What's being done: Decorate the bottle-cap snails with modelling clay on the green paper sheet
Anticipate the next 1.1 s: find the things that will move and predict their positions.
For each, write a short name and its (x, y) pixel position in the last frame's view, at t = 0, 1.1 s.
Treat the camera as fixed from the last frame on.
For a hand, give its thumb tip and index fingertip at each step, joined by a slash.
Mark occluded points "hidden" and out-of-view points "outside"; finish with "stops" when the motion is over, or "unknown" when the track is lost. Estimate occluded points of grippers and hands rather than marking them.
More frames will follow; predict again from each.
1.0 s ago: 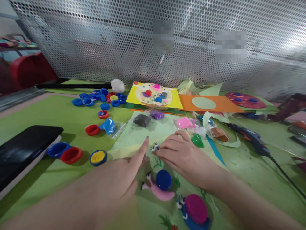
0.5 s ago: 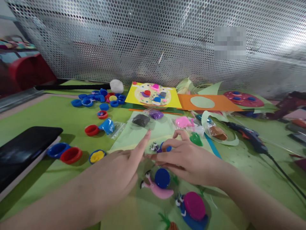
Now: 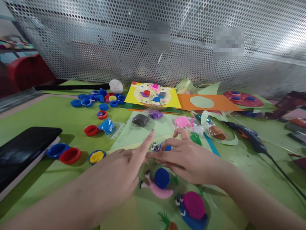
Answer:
left hand: (127, 171)/(152, 135) (129, 163)/(157, 135)

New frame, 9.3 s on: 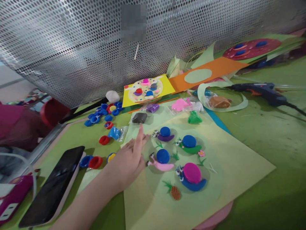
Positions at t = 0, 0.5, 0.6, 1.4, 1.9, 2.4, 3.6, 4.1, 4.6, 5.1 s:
blue bottle cap with yellow clay: (112, 157) (112, 157) (112, 157) (112, 157) (112, 157) hidden (161, 156) (161, 154) (161, 155) (159, 151)
left hand: (141, 153)/(142, 124) (141, 154)/(142, 124) (141, 153)/(143, 125) (135, 158)/(146, 129) (134, 159)/(146, 128) (115, 148)/(119, 138) (148, 157)/(152, 169) (144, 155)/(154, 164) (156, 171)/(157, 154) (153, 169)/(154, 156)

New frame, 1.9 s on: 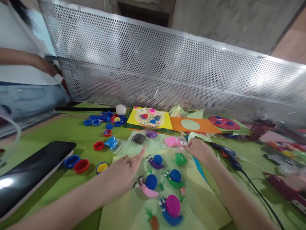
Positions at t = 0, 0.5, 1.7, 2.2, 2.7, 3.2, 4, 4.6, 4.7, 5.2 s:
blue bottle cap with yellow clay: (102, 168) hidden (148, 182) (149, 180) (148, 182) (149, 176) (153, 175) (151, 176) (150, 172) (150, 175)
left hand: (124, 176)/(147, 150) (114, 158)/(119, 149) (151, 174)/(146, 188) (150, 170)/(152, 182) (151, 190)/(154, 176) (152, 185)/(154, 176) (143, 173)/(152, 168) (142, 169)/(144, 135) (137, 158)/(130, 123) (142, 170)/(147, 168)
right hand: (183, 146)/(188, 149) (183, 143)/(188, 147) (144, 200)/(146, 169) (152, 190)/(144, 164) (152, 190)/(141, 164) (148, 198)/(142, 163) (147, 188)/(147, 168) (147, 187)/(147, 168) (148, 183)/(148, 163) (148, 187)/(146, 167)

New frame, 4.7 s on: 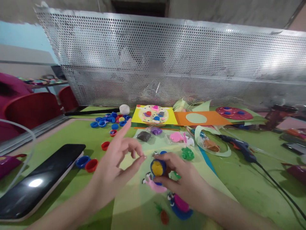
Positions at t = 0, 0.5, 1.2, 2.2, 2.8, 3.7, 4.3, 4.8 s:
blue bottle cap with yellow clay: (158, 168) (159, 170) (159, 163) (158, 165) (154, 163) (156, 172) (130, 154) hidden
small pinch of yellow clay: hidden hidden (148, 158) (150, 161) (157, 147) hidden hidden hidden
left hand: (141, 155)/(131, 121) (148, 167)/(153, 164) (146, 158)/(142, 130) (146, 161)/(141, 129) (153, 166)/(145, 133) (156, 176)/(152, 138) (135, 157)/(138, 146) (147, 172)/(153, 146)
right hand: (155, 179)/(153, 159) (155, 183)/(152, 164) (156, 175)/(155, 157) (155, 176)/(155, 158) (167, 165)/(157, 149) (169, 160)/(160, 160) (166, 156)/(169, 161) (167, 158)/(161, 147)

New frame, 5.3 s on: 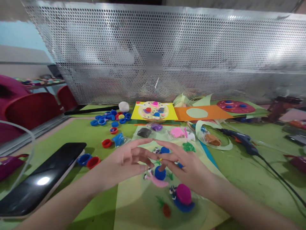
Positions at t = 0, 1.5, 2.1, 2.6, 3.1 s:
small pinch of yellow clay: (158, 162) hidden hidden (164, 147) (157, 164)
left hand: (149, 165)/(153, 140) (144, 162)/(152, 139) (134, 166)/(145, 149) (137, 164)/(148, 153) (154, 168)/(155, 159)
right hand: (165, 162)/(155, 143) (170, 147)/(166, 148) (168, 145)/(169, 145) (166, 149)/(165, 147) (158, 164)/(161, 167)

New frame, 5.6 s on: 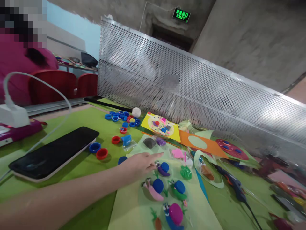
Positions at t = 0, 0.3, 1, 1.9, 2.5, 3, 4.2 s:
left hand: (153, 166)/(162, 154) (152, 164)/(161, 156) (158, 165)/(160, 155) (158, 167)/(155, 164) (156, 165)/(154, 166) (159, 167)/(156, 169) (153, 167)/(168, 159)

